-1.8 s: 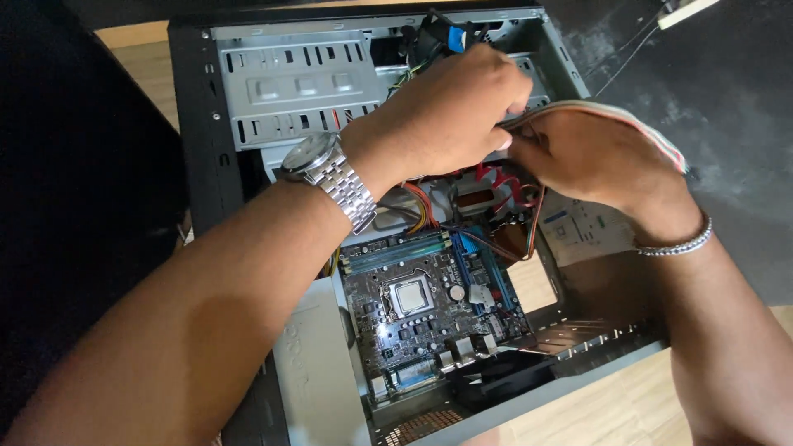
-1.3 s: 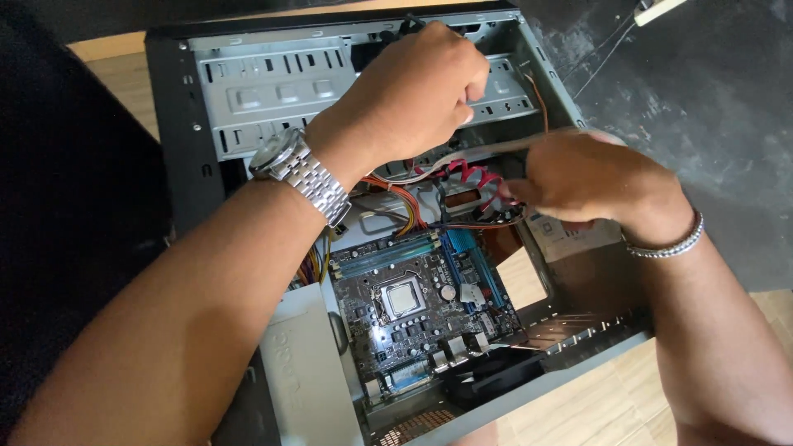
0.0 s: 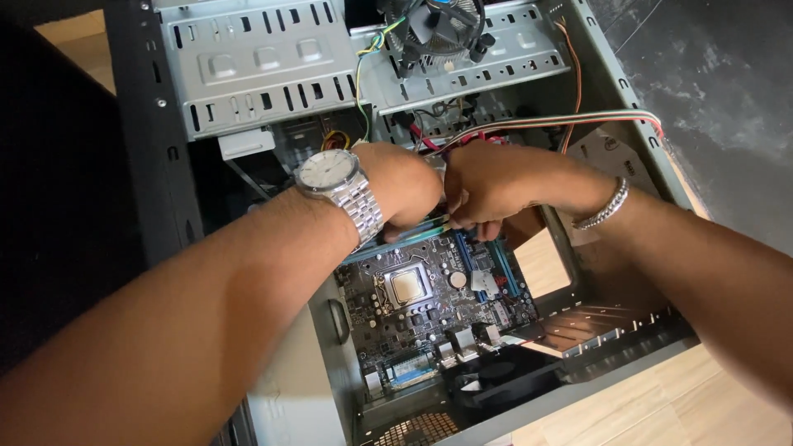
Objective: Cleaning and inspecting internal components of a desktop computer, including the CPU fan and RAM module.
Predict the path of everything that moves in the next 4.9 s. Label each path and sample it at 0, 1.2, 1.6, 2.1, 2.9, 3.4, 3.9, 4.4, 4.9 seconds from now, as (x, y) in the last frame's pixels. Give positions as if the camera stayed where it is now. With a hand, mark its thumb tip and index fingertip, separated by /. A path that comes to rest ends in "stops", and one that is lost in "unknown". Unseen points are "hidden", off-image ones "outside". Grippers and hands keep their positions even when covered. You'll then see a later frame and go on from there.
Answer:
green RAM stick: (399, 243) hidden hidden (376, 249) (374, 249) (369, 246) (359, 242) (354, 159) (362, 438)
left hand: (382, 238)/(391, 214) (380, 170)/(373, 189) (316, 235)/(319, 254) (312, 274)/(306, 291) (322, 278)/(314, 297) (335, 276)/(317, 284) (332, 248)/(325, 281) (375, 205)/(320, 146) outside
right hand: (448, 222)/(456, 226) (421, 223)/(434, 241) (397, 222)/(406, 229) (388, 211)/(401, 224) (390, 211)/(387, 226) (385, 206)/(367, 216) (388, 228)/(401, 231) (402, 195)/(412, 200) outside/(444, 384)

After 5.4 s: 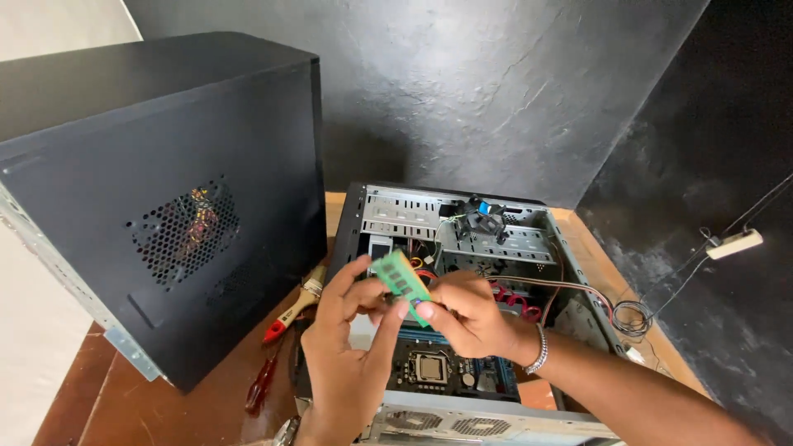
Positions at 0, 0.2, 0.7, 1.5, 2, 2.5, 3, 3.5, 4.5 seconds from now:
green RAM stick: (404, 286) (396, 286) (407, 305) (416, 316) (413, 322) (414, 312) (432, 285) (416, 309) (415, 326)
left hand: (400, 305)/(367, 262) (403, 308)/(369, 252) (413, 317)/(379, 247) (446, 374)/(408, 252) (444, 376)/(392, 253) (445, 373)/(385, 250) (421, 345)/(417, 297) (446, 374)/(379, 243) (448, 380)/(399, 260)
right hand: (422, 307)/(435, 320) (415, 307)/(409, 324) (418, 282)/(412, 292) (417, 271)/(413, 280) (415, 288)/(413, 294) (419, 289)/(413, 294) (452, 270)/(448, 265) (422, 285)/(417, 287) (415, 293)/(414, 302)

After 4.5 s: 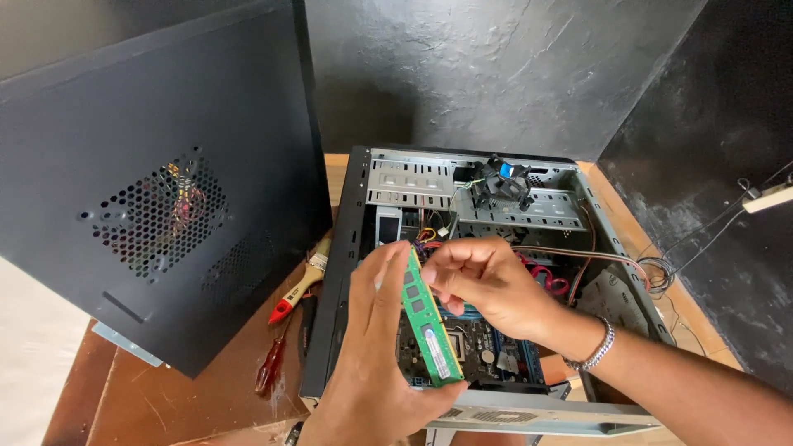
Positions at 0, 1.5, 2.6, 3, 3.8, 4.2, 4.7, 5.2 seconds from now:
green RAM stick: (429, 317) outside (214, 410) (443, 213) (490, 183) (482, 169) (480, 175) (478, 204)
paintbrush with red-tipped wooden handle: (301, 285) (301, 285) (299, 183) (564, 108) (584, 170) (551, 190) (547, 196) (566, 201)
left hand: (467, 378)/(408, 245) outside/(88, 349) outside/(187, 311) (470, 282)/(460, 129) (495, 242)/(499, 118) (491, 232)/(495, 115) (487, 239)/(499, 120) (484, 271)/(498, 140)
right hand: (428, 277)/(427, 288) (357, 287)/(357, 277) (305, 195)/(298, 190) (585, 80)/(592, 72) (528, 168)/(523, 148) (508, 194)/(495, 175) (502, 195)/(497, 180) (515, 199)/(509, 187)

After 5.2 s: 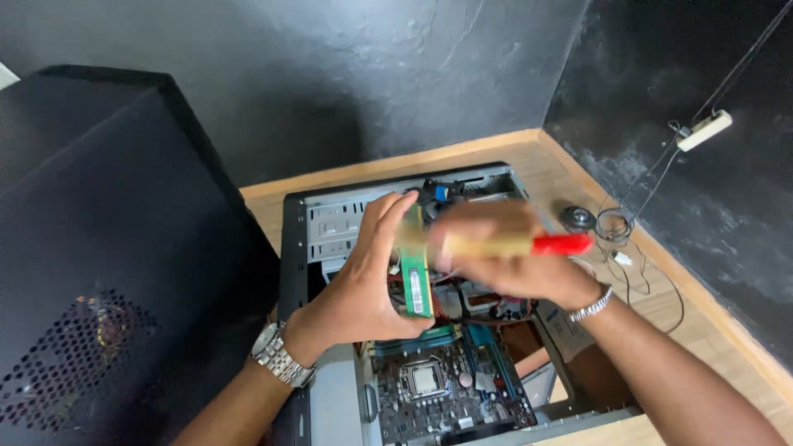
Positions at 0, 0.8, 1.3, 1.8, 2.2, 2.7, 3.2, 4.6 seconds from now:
green RAM stick: (414, 260) (409, 271) (392, 289) (387, 288) (405, 307) (407, 309) (394, 275) (419, 263)
paintbrush with red-tipped wooden handle: (493, 247) (461, 266) (485, 307) (488, 344) (474, 291) (461, 267) (454, 261) (454, 261)
left hand: (437, 321)/(416, 197) (434, 338)/(393, 209) (412, 365)/(376, 206) (402, 377)/(365, 202) (419, 377)/(382, 212) (413, 379)/(390, 221) (414, 326)/(369, 221) (440, 356)/(381, 219)
right hand: (445, 253)/(436, 243) (425, 256)/(409, 265) (418, 284)/(400, 261) (418, 324)/(395, 303) (422, 283)/(400, 273) (420, 281)/(423, 280) (423, 258)/(399, 228) (422, 254)/(421, 272)

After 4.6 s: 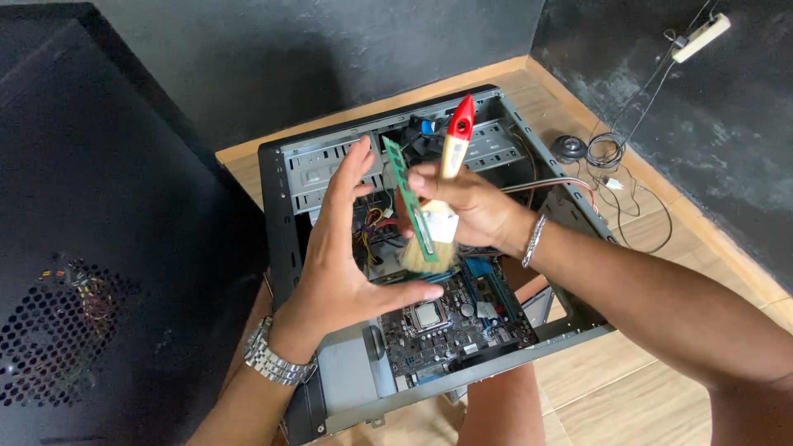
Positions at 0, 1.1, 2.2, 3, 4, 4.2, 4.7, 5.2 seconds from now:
green RAM stick: (410, 198) (363, 222) (373, 145) (359, 179) (374, 179) stops
green RAM stick: (415, 278) (415, 278) (415, 278) (415, 278) (423, 270) (424, 269) (423, 225) (414, 188)
paintbrush with red-tipped wooden handle: (446, 186) (421, 201) (419, 219) (439, 180) (428, 247) (428, 248) (439, 207) (460, 153)
left hand: (439, 290)/(361, 150) (412, 259)/(333, 147) (422, 176)/(379, 113) (373, 225)/(366, 155) (389, 274)/(386, 281) (387, 272)/(383, 288) (411, 238)/(406, 251) (402, 182)/(400, 207)
right hand: (412, 188)/(413, 208) (410, 197)/(409, 212) (432, 218)/(425, 218) (445, 181)/(440, 187) (450, 258)/(453, 257) (451, 260)/(450, 256) (455, 243)/(453, 232) (430, 187)/(427, 173)

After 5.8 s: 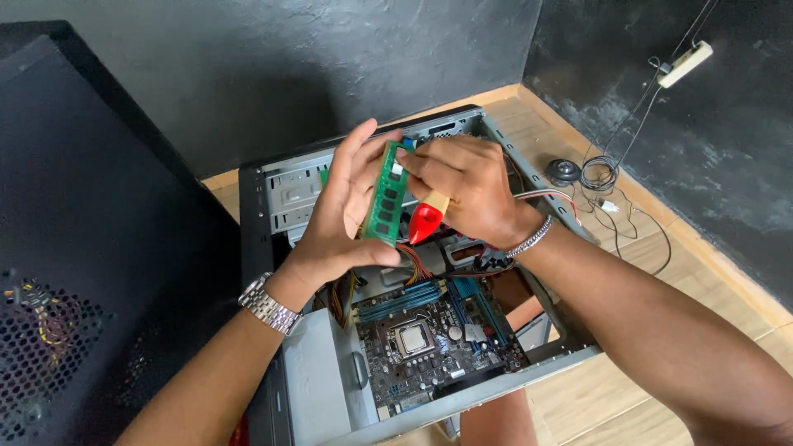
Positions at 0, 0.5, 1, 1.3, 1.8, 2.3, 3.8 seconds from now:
green RAM stick: (388, 196) (401, 198) (402, 200) (403, 204) (393, 195) (377, 182) (359, 207)
paintbrush with red-tipped wooden handle: (434, 208) (464, 166) (456, 209) (446, 205) (455, 183) (465, 165) hidden
left hand: (397, 276)/(370, 122) (437, 279)/(376, 129) (438, 266)/(383, 138) (438, 268)/(385, 141) (431, 258)/(369, 133) (421, 238)/(348, 120) (414, 265)/(334, 131)
right hand: (405, 166)/(400, 168) (409, 175)/(406, 182) (405, 173)/(396, 169) (414, 165)/(407, 173) (421, 154)/(410, 160) (403, 171)/(401, 165) unknown

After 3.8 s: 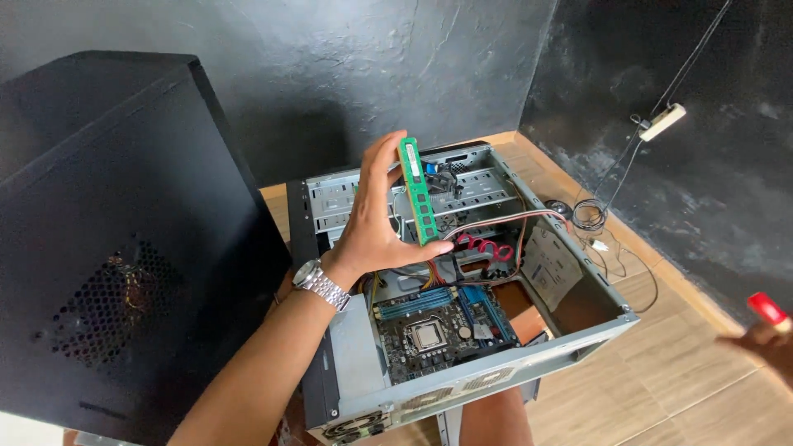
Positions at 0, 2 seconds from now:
green RAM stick: (419, 192) (403, 350)
left hand: (449, 244)/(403, 140) outside/(390, 251)

